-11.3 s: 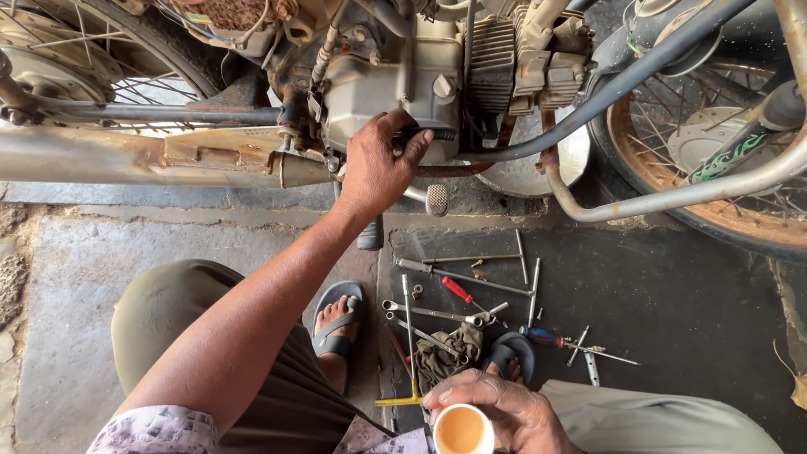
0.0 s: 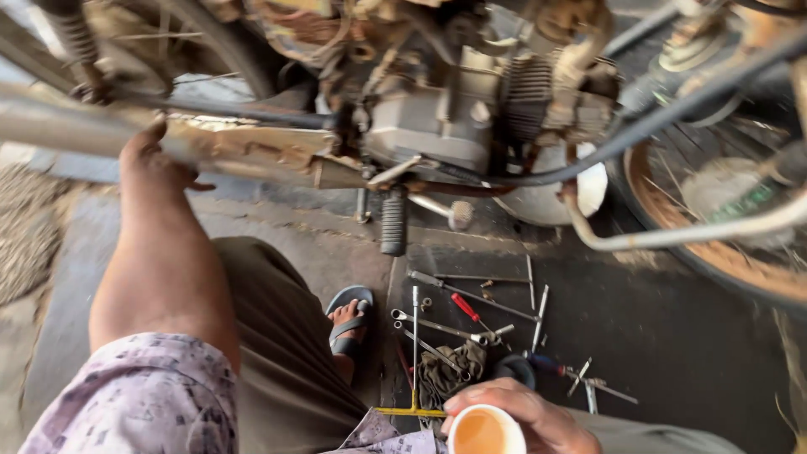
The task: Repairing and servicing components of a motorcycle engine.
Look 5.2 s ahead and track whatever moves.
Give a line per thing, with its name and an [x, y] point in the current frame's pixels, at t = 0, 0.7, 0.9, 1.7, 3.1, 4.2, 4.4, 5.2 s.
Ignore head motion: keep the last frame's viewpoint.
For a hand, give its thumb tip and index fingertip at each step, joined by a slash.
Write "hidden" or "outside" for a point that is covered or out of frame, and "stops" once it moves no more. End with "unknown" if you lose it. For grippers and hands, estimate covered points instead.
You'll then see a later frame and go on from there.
small paper cup of tea: [485, 433] [484, 419] [485, 428] [499, 411] hidden hidden hidden [519, 337]
rusty chrome exhaust muffler: [145, 139] [174, 159] [171, 173] [159, 144] [209, 175] stops
left hand: [149, 105]/[152, 110] [171, 140]/[175, 143] [170, 136]/[174, 138] [102, 104]/[122, 120] [156, 159]/[164, 166] [130, 51]/[148, 59] [177, 45]/[162, 32] [518, 368]/[549, 325]
right hand: [493, 449]/[481, 392] [488, 448]/[478, 377] outside/[478, 381] [491, 446]/[495, 367] unknown

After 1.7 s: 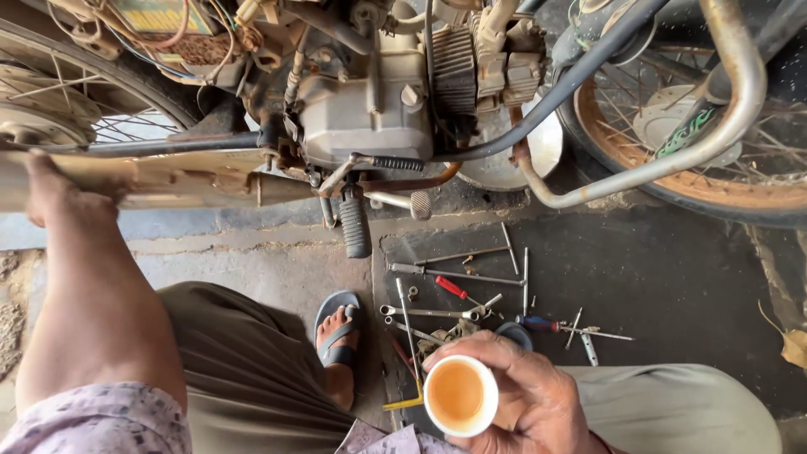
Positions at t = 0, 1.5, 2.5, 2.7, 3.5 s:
small paper cup of tea: [460, 396] hidden hidden hidden [487, 314]
rusty chrome exhaust muffler: [88, 183] [142, 206] stops
left hand: [26, 150]/[55, 163] [95, 198]/[107, 204] [40, 90]/[64, 95] [76, 75]/[58, 64] [484, 347]/[512, 297]

